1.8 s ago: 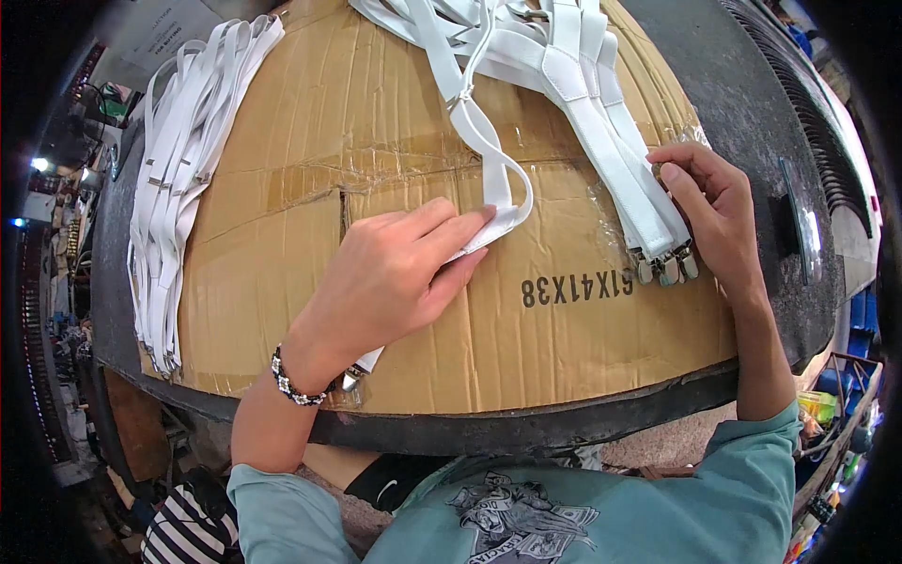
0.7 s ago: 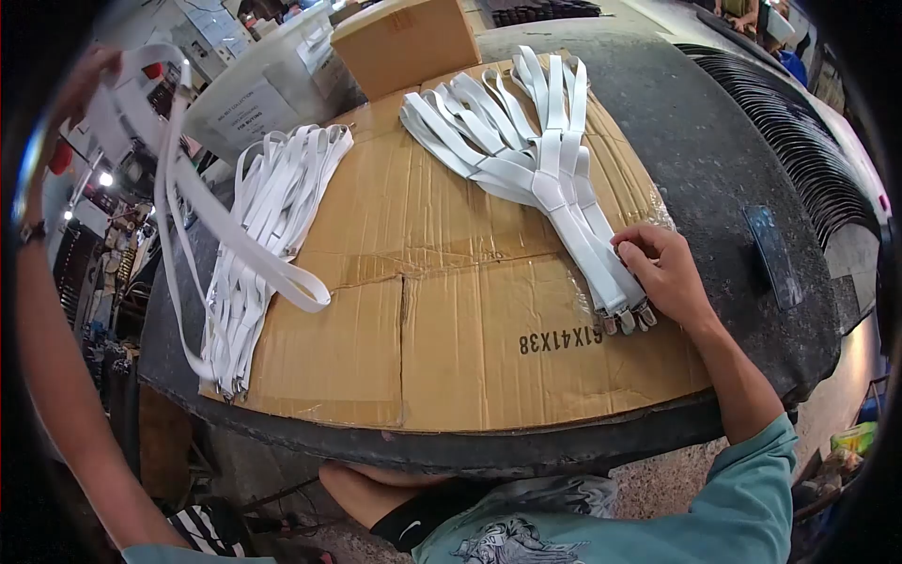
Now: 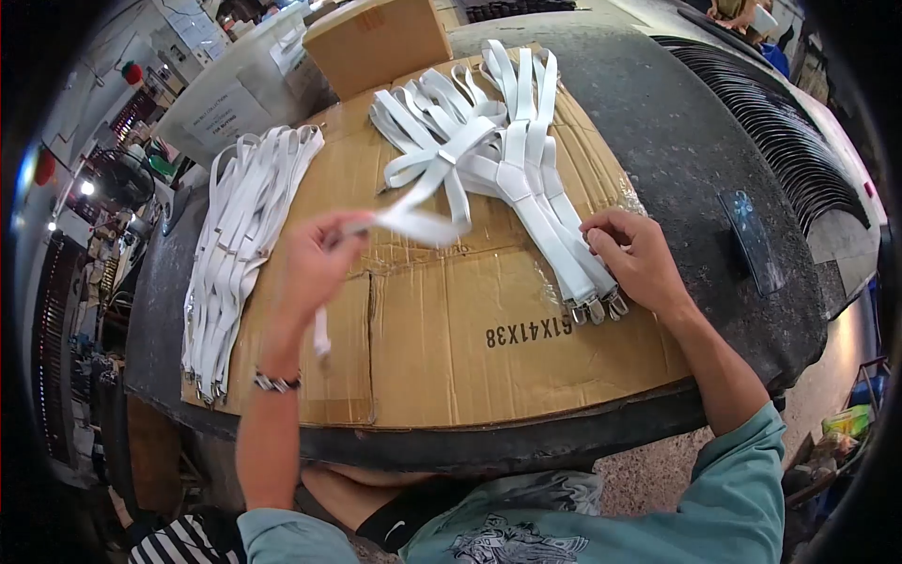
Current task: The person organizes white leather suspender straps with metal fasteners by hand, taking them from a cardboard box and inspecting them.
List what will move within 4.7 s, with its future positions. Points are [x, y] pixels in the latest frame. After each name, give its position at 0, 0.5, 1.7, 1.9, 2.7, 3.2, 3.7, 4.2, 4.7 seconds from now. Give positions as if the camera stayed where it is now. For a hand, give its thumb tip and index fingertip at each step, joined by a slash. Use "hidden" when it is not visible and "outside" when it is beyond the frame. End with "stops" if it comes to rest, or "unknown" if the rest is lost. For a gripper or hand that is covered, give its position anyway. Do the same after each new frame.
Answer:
white suspenders with metal clips: [423, 195] [465, 288] [464, 327] [462, 330] [460, 276] [459, 275] [454, 281] stops
small brownish hand tool: hidden hidden hidden [524, 382] [469, 311] [457, 298] [449, 329] [446, 333] [439, 341]
left hand: [360, 235]/[365, 228] [448, 372]/[448, 365] [463, 400]/[457, 389] [468, 401]/[459, 388] [456, 335]/[455, 324] [447, 356]/[454, 337] [441, 366]/[451, 341] stops
right hand: [596, 235]/[589, 231] [590, 233]/[584, 233] [623, 217]/[617, 204] [529, 378]/[515, 353] [474, 317]/[463, 302] [465, 307]/[448, 290] [457, 340]/[439, 316] [459, 341]/[435, 321] [452, 344]/[430, 327]

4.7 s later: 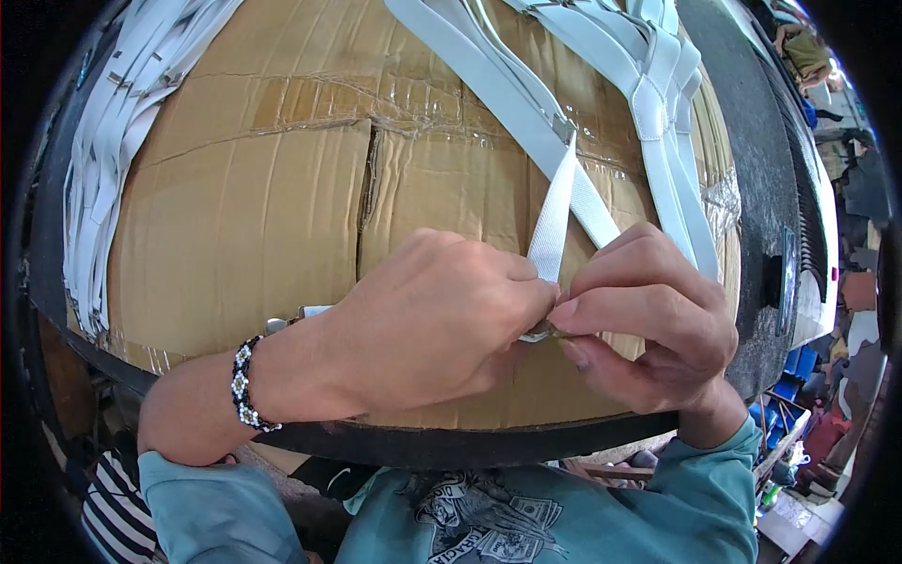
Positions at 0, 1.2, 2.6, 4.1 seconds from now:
left hand: [503, 346]/[535, 314] [495, 346]/[543, 309] [502, 347]/[516, 324] [496, 342]/[541, 306]
right hand: [568, 333]/[568, 313] [567, 343]/[564, 339] [573, 339]/[561, 330] [577, 337]/[581, 319]

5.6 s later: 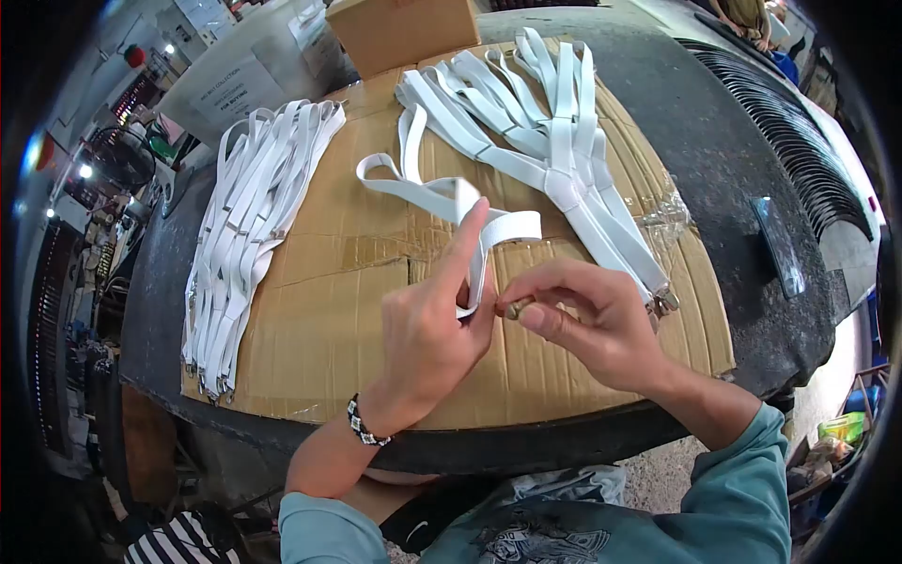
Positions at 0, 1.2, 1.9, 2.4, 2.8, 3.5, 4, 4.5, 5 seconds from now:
white suspenders with metal clips: [462, 211] [491, 259] [415, 278] [415, 280] [416, 289] stops
small brownish hand tool: [516, 309] [530, 279] [530, 341] [543, 316] hidden hidden hidden hidden [526, 343]
left hand: [484, 271]/[476, 202] [444, 232]/[507, 195] [488, 355]/[501, 338] [472, 367]/[498, 340] [474, 364]/[491, 344] [482, 367]/[479, 352] stops
right hand: [524, 314]/[511, 295] [547, 299]/[532, 279] [536, 351]/[527, 333] [562, 316]/[545, 304] [510, 352]/[491, 332] [528, 343]/[508, 334] [540, 341]/[516, 333] stops

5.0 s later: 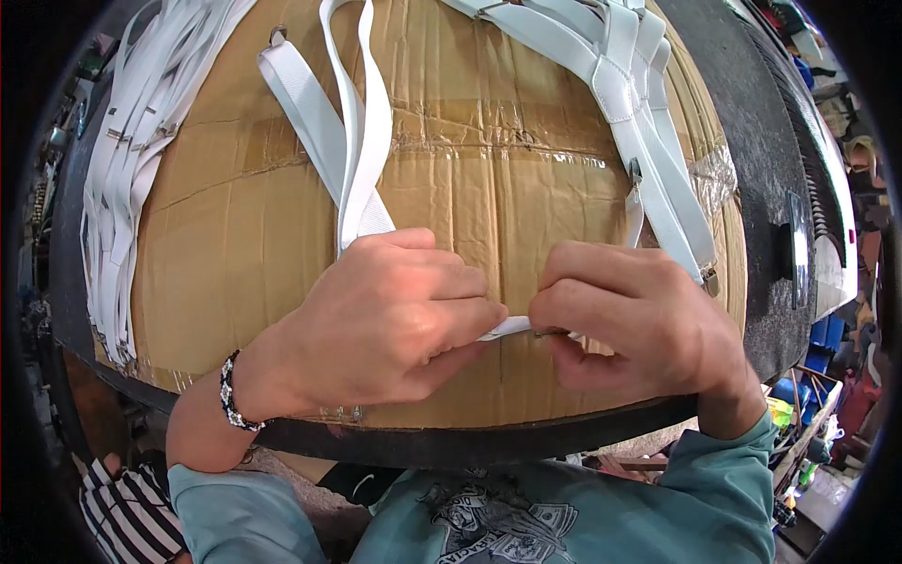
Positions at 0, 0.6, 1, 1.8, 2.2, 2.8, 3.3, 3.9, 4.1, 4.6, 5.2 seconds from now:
small brownish hand tool: [548, 331] [551, 321] [571, 312] hidden hidden hidden [537, 333] [528, 347] [550, 334] [544, 320] [538, 305]
left hand: [460, 349]/[466, 333] [454, 353]/[494, 324] [443, 351]/[491, 320] [447, 355]/[478, 326] [450, 350]/[477, 325] [448, 349]/[490, 324] [448, 352]/[488, 324] [438, 348]/[483, 322] [446, 352]/[488, 324] [434, 355]/[476, 329] [440, 357]/[487, 329]
right hand: [565, 331]/[546, 325] [558, 329]/[543, 314] [577, 311]/[567, 301] [536, 339]/[526, 332] [536, 335]/[523, 330] [537, 342]/[521, 333] [547, 331]/[537, 322] [540, 347]/[530, 341] [557, 341]/[552, 331] [558, 315]/[535, 304] [549, 313]/[538, 304]

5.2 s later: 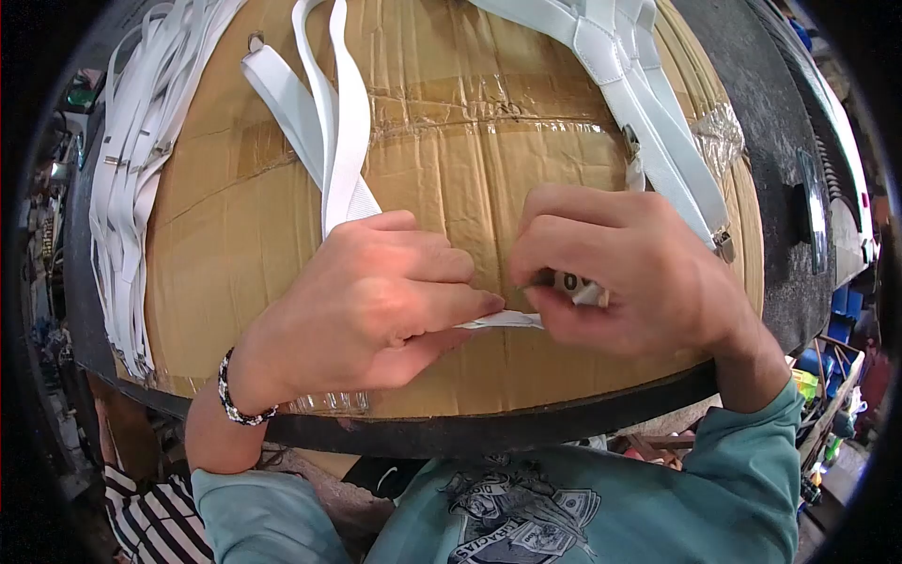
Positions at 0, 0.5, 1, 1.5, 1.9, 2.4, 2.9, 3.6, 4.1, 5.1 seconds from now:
white suspenders with metal clips: [345, 200] [346, 202] [347, 210] [348, 208] [344, 199] [344, 160] [335, 230] [444, 308] [267, 196] [334, 156]
small brownish hand tool: [537, 281] hidden hidden hidden [555, 214] [591, 168] [539, 225] [540, 206] [540, 195] [591, 244]
left hand: [442, 342]/[486, 310] [457, 334]/[462, 310] [469, 335]/[468, 314] [451, 340]/[475, 320] [445, 323]/[497, 286] [425, 302]/[478, 258] [404, 353]/[431, 328] [375, 313]/[363, 301] [419, 253]/[402, 229] [446, 270]/[480, 216]
right hand: [551, 289]/[535, 279] [532, 318]/[511, 311] [542, 315]/[524, 308] [558, 322]/[537, 309] [575, 223]/[574, 199] [614, 186]/[604, 149] [542, 245]/[547, 206] [549, 162]/[534, 123] [554, 209]/[552, 168] [579, 266]/[589, 212]

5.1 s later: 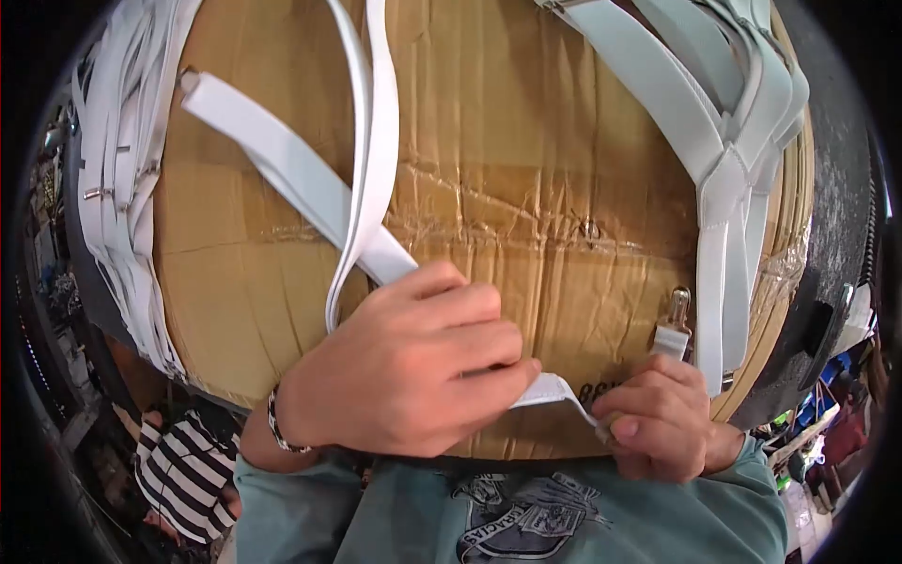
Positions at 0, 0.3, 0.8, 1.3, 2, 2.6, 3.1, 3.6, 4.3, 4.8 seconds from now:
white suspenders with metal clips: [366, 240] [363, 260] [359, 335] [361, 266] [374, 250] stops
small brownish hand tool: [603, 430] [615, 401] [598, 418] [533, 419] [546, 408] [544, 407] [551, 394] [535, 411] [532, 405] hidden
left hand: [484, 401]/[524, 371] [490, 393]/[519, 385] [478, 396]/[512, 390] [473, 399]/[501, 390] [464, 399]/[497, 395] [468, 399]/[496, 393] [474, 401]/[499, 393] [471, 402]/[501, 390] stops
right hand: [590, 427]/[613, 418] [608, 403]/[620, 399] [603, 426]/[607, 411] [548, 416]/[539, 417] [547, 403]/[538, 403] [551, 404]/[539, 408] [563, 396]/[547, 398] [551, 405]/[532, 411] [562, 403]/[541, 410] [556, 397]/[541, 403]

